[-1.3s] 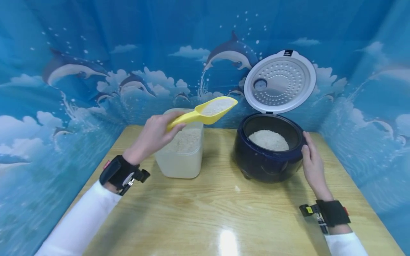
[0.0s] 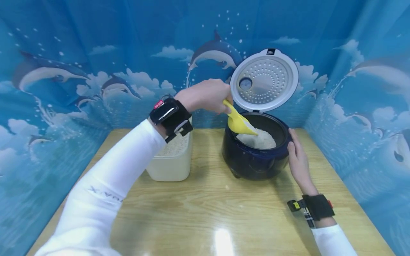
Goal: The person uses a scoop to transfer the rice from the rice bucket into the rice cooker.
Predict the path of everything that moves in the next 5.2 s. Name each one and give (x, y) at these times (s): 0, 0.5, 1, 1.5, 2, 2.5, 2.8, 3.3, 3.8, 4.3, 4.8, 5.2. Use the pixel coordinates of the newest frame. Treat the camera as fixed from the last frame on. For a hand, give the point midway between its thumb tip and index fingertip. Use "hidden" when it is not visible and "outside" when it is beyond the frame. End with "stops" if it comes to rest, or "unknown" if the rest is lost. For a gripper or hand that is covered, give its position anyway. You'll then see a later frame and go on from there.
yellow plastic rice scoop: (238, 122) (243, 118) (247, 121) (240, 114) (201, 100) (164, 111) (153, 127) (158, 148) (164, 150) (168, 149) (170, 149) (170, 147)
left hand: (231, 111) (241, 101) (240, 112) (223, 112) (183, 106) (147, 117) (139, 128) (147, 145) (154, 147) (157, 152) (159, 153) (161, 152)

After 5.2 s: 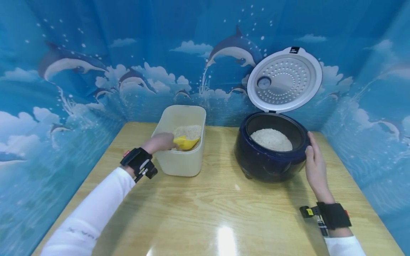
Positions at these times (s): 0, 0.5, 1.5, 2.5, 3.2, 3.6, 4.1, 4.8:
yellow plastic rice scoop: (184, 143) (185, 141) (182, 130) (171, 123) (174, 118) (195, 108) (234, 115) (252, 126)
left hand: (174, 147) (174, 144) (168, 137) (155, 137) (158, 131) (175, 119) (212, 120) (238, 119)

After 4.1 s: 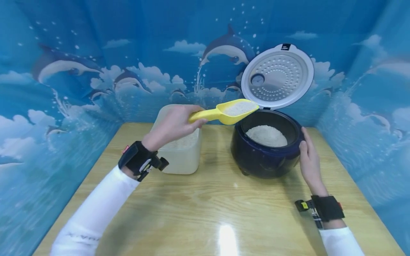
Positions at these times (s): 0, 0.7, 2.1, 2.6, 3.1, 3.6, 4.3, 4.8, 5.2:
yellow plastic rice scoop: (227, 112) (246, 123) (248, 118) (227, 110) (175, 105) (163, 136) (170, 143) (175, 141) (177, 141)
left hand: (206, 118) (232, 116) (231, 114) (207, 114) (157, 111) (151, 135) (160, 141) (165, 143) (167, 147)

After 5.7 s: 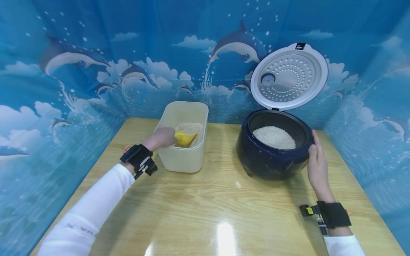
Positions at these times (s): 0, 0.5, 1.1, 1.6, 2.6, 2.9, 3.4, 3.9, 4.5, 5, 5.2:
yellow plastic rice scoop: (183, 138) (185, 136) (184, 130) (181, 126) (167, 121) (165, 119) (169, 118) (197, 112) (242, 115) (254, 118) (256, 121)
left hand: (172, 142) (174, 140) (173, 137) (169, 132) (150, 133) (149, 132) (151, 132) (176, 122) (221, 115) (241, 111) (248, 111)

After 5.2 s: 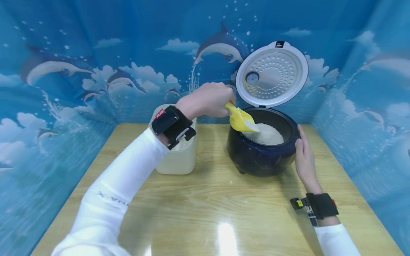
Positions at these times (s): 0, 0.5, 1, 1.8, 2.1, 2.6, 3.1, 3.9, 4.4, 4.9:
yellow plastic rice scoop: (241, 119) (250, 114) (250, 120) (205, 113) (172, 105) (163, 134) (173, 141) (177, 143) stops
left hand: (232, 110) (246, 96) (238, 110) (185, 115) (155, 109) (150, 132) (165, 139) (168, 146) stops

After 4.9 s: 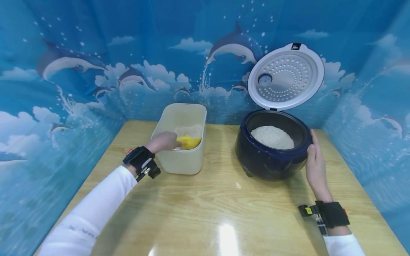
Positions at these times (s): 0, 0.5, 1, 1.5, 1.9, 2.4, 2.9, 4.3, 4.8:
yellow plastic rice scoop: (188, 142) (188, 140) (187, 135) (185, 130) (179, 127) (170, 127) (168, 124) (239, 113) (250, 118)
left hand: (177, 146) (177, 144) (175, 139) (171, 136) (164, 136) (153, 138) (151, 138) (218, 116) (239, 111)

